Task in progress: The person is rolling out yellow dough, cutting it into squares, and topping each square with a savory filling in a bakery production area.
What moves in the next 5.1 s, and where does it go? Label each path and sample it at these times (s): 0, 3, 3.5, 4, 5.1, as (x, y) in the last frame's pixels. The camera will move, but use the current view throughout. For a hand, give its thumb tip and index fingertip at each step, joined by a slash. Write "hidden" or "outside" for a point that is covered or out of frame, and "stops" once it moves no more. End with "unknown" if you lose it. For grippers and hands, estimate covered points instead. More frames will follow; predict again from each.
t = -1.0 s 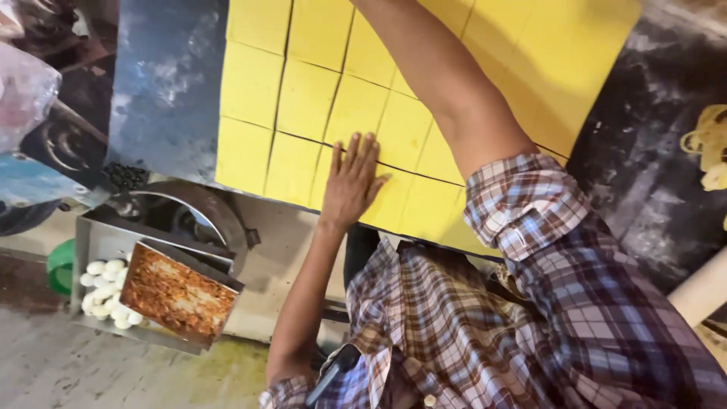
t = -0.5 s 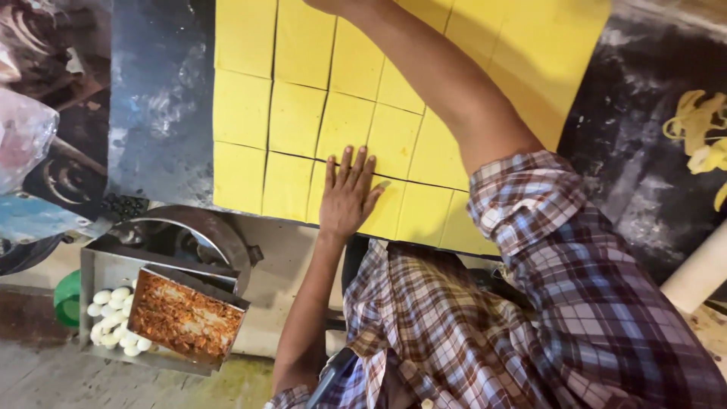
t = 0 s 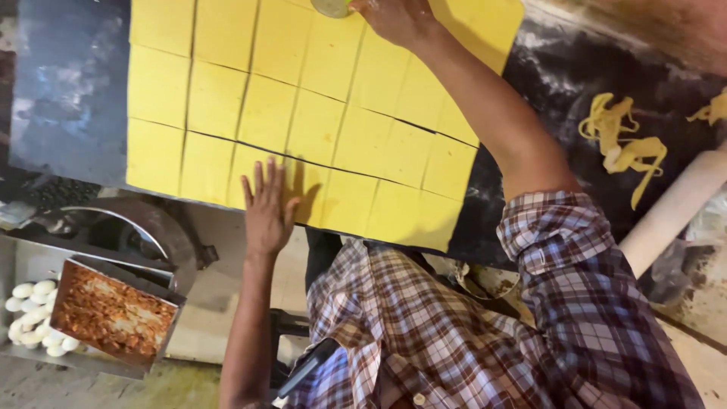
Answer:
green-handled wheel cutter: hidden hidden hidden (585, 8) (605, 98)
left hand: (300, 201)/(282, 167) (389, 7)/outside (473, 49)/(480, 9) (453, 20)/outside (596, 60)/(590, 58)

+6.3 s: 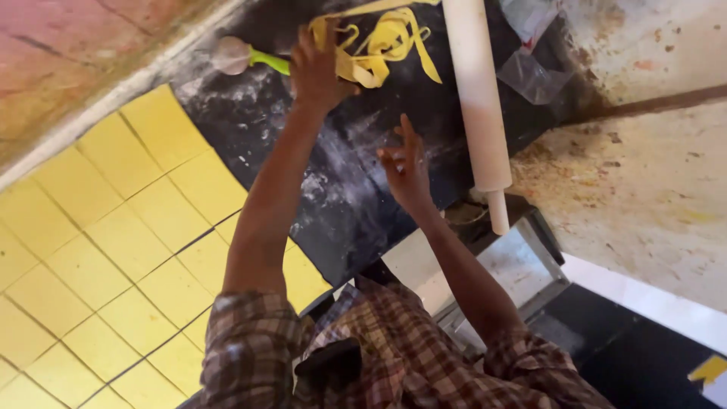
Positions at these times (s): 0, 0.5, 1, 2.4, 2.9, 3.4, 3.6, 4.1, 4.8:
metal tray of onion filling: hidden hidden hidden outside (246, 406) (307, 176) (352, 123) (366, 50) (421, 94)
bunch of yellow dough trimmings: (373, 48) outside hidden hidden hidden hidden hidden hidden hidden
left hand: (346, 80)/(323, 13) (418, 3)/(413, 0) unknown
right hand: (377, 155)/(401, 120) (399, 149)/(413, 124) (401, 170)/(413, 146) outside outside/(225, 391) (346, 202)/(349, 203) (407, 135)/(404, 145) (330, 51)/(320, 24) (373, 92)/(367, 91)

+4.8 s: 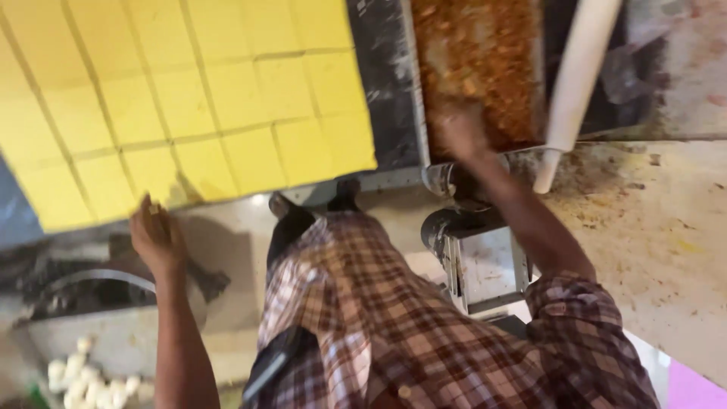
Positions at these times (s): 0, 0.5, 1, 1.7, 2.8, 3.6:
portion of onion filling: hidden (211, 114) (19, 153) (23, 196) stops
portion of onion filling: hidden hidden hidden (76, 134) outside outside
left hand: (163, 214)/(147, 196) outside outside outside (18, 232)/outside outside
right hand: (450, 124)/(446, 119) (278, 88)/(255, 85) (92, 162)/(59, 151) (48, 138)/(77, 141) (494, 144)/(502, 141) (226, 104)/(207, 91)

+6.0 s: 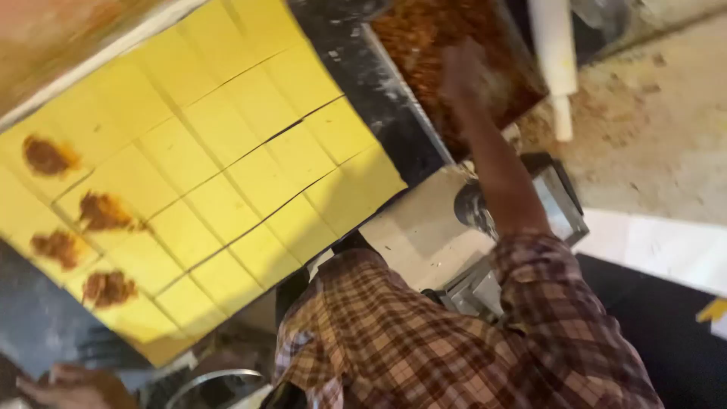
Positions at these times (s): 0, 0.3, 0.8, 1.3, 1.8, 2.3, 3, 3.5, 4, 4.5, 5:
portion of onion filling: hidden hidden (130, 236) (123, 266) stops
portion of onion filling: hidden hidden hidden (161, 231) (166, 229) (174, 250) stops
portion of onion filling: hidden hidden hidden hidden hidden hidden hidden (183, 272) (161, 304) (151, 317) hidden
portion of onion filling: hidden hidden hidden hidden hidden hidden hidden hidden hidden (151, 312) (189, 332)
left hand: (58, 375)/(23, 380) (45, 371)/(11, 376) (64, 320)/(23, 325) (52, 321)/(20, 318) (59, 319)/(24, 318) (62, 356)/(27, 364) (91, 385)/(62, 392) (93, 367)/(70, 360) (112, 354)/(97, 337) (140, 330)/(108, 315) (150, 312)/(111, 301)
right hand: (463, 40)/(458, 38) (458, 22)/(462, 12) (140, 236)/(131, 230) (161, 231)/(163, 227) (193, 238)/(193, 214) (402, 62)/(418, 35) (445, 25)/(440, 7) (173, 287)/(167, 283) (176, 323)/(163, 321) (188, 341)/(173, 309) (301, 148)/(292, 135)

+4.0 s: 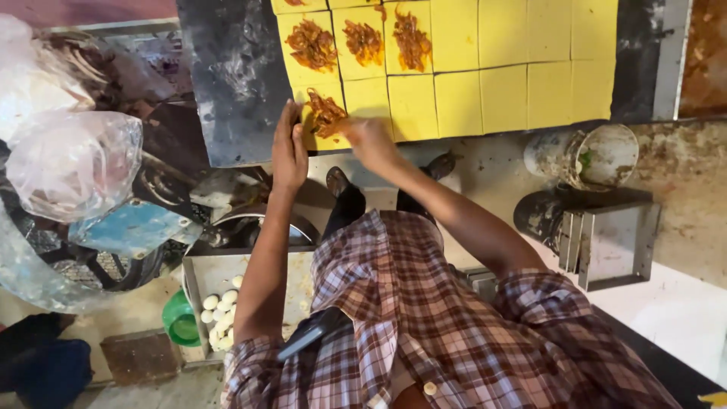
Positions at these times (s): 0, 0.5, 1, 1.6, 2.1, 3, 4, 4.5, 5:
portion of onion filling: (325, 115) (328, 118) hidden hidden (364, 160) stops
portion of onion filling: hidden (359, 105) (447, 153) stops
portion of onion filling: hidden hidden hidden hidden hidden (480, 112) (555, 81) stops
left hand: (299, 126)/(290, 102) (329, 120)/(315, 87) (339, 110)/(324, 74) (370, 126)/(357, 106) (279, 147)/(245, 137) (271, 134)/(235, 120) (267, 141)/(233, 137) (280, 157)/(239, 154) (285, 150)/(243, 146)
right hand: (345, 137)/(333, 129) (357, 158)/(360, 120) (634, 14)/outside (672, 63)/(683, 49) outside (458, 100)/(451, 96) outside unknown

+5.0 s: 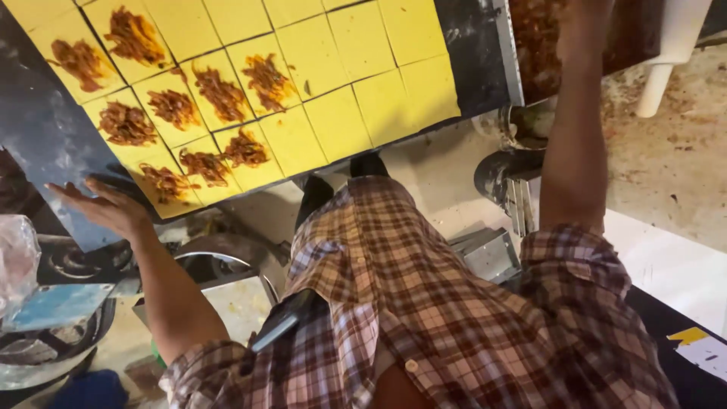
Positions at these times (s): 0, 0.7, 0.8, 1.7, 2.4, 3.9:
portion of onion filling: hidden hidden hidden (326, 83) (317, 60) (317, 60)
left hand: (87, 177)/(42, 180) (85, 162)/(43, 153) (85, 161)/(44, 152) (96, 156)/(59, 147) (91, 220)/(54, 224) (91, 213)/(52, 217)

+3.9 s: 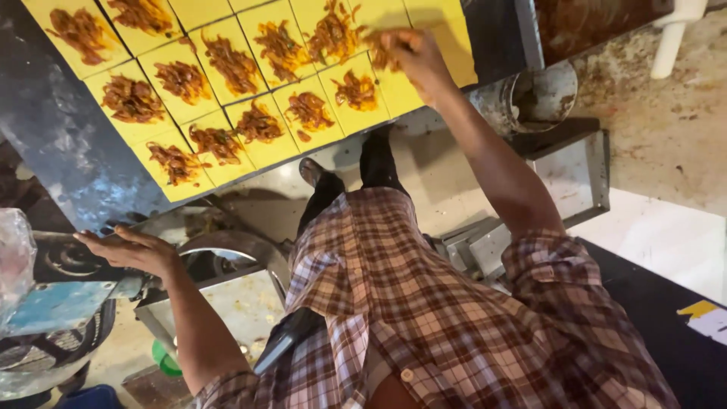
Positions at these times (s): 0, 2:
portion of onion filling: (384, 50) (362, 92)
left hand: (115, 227)/(76, 234) (158, 221)/(125, 236)

